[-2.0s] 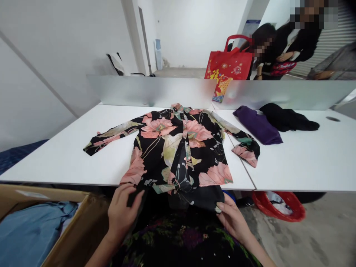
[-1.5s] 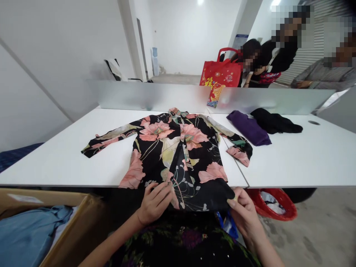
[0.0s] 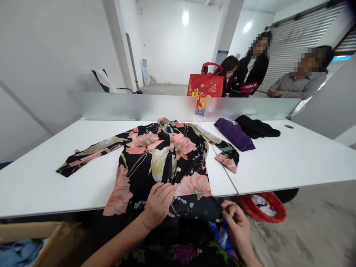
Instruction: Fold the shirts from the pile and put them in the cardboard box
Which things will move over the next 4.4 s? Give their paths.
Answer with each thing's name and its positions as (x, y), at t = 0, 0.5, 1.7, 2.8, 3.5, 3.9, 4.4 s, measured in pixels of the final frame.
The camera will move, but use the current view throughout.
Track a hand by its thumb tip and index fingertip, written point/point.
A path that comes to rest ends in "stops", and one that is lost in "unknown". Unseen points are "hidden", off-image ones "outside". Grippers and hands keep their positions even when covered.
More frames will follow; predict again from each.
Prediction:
black floral shirt: (164, 165) (163, 164) (168, 163) (167, 165) (173, 166) (173, 164) (172, 162)
left hand: (170, 196)/(178, 191) (167, 196)/(176, 192) (157, 206)/(160, 198) (124, 194)/(123, 189) (152, 168)/(153, 156) (177, 164)/(178, 155) (177, 164)/(178, 154)
right hand: (222, 210)/(229, 217) (210, 188)/(208, 179) unknown

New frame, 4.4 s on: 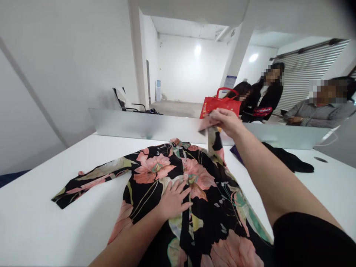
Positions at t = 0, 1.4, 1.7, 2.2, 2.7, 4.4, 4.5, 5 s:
black floral shirt: (185, 199) (184, 194) (181, 194) (181, 195) (181, 188) (184, 194) stops
left hand: (192, 204)/(191, 188) (168, 146)/(167, 148) (159, 162)/(157, 164) (155, 162)/(157, 159) (106, 172)/(106, 173) (155, 157)/(159, 152) (157, 156)/(162, 150) (148, 154)/(150, 152)

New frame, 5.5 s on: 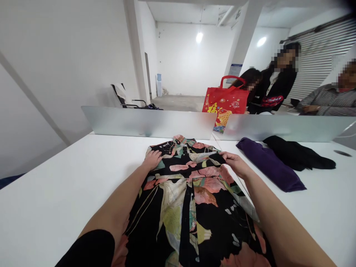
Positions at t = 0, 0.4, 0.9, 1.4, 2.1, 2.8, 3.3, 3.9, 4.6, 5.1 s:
black floral shirt: (188, 197) (187, 199) (186, 194) (183, 196) (183, 201) (179, 199) (183, 207) (187, 211) (181, 207) (181, 216)
left hand: (161, 157)/(163, 154) (160, 156)/(161, 152) (151, 152)/(154, 152) (157, 165)/(158, 158) (131, 180)/(136, 175) (151, 167)/(152, 162) (115, 221)/(120, 210) (97, 266)/(98, 255) unknown
right hand: (221, 163)/(223, 164) (226, 167)/(222, 167) (218, 157)/(217, 158) (200, 166)/(201, 159) (226, 184)/(223, 178) (208, 171)/(207, 163) (265, 224)/(262, 215) (290, 257)/(286, 258) outside outside

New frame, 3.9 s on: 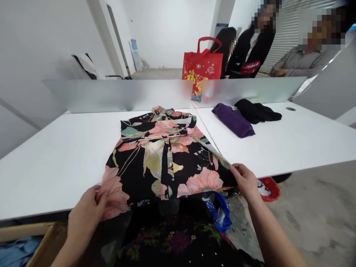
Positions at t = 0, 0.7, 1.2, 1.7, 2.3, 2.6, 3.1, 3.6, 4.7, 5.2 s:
black floral shirt: (166, 154) (163, 155) (162, 156) (163, 155) (161, 159) (159, 159) (163, 128) (165, 134) (164, 135) (151, 146)
right hand: (230, 166)/(229, 169) (231, 185)/(230, 185) (227, 188)/(234, 181) (227, 185)/(233, 180) (238, 189)/(237, 183) (236, 165)/(232, 159) (198, 112)/(197, 111) (196, 115)/(200, 112) (200, 134)/(202, 134) (159, 124)/(159, 126)

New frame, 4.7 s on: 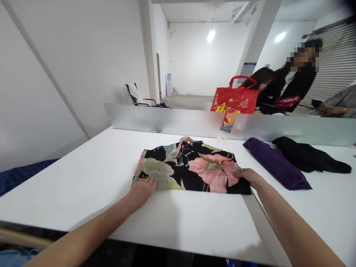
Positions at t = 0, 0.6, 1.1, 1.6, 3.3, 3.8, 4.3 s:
black floral shirt: (190, 168) (176, 180) (161, 177) stops
left hand: (150, 186)/(157, 182) (156, 179)/(158, 170) (125, 171)/(131, 168) (152, 175)/(159, 171) (134, 158)/(134, 161) (148, 169)/(151, 165) (129, 192)/(129, 191)
right hand: (232, 175)/(234, 175) (190, 159)/(189, 161) (144, 188)/(142, 190) unknown

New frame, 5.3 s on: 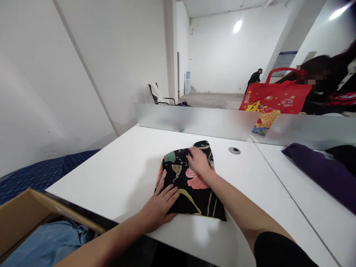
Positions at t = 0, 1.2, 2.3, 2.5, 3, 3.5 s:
black floral shirt: (188, 182) (182, 189) (176, 221) (166, 222) outside outside
left hand: (175, 210)/(182, 194) (157, 204)/(149, 208) (144, 244)/(150, 231) (129, 261)/(132, 232) outside outside

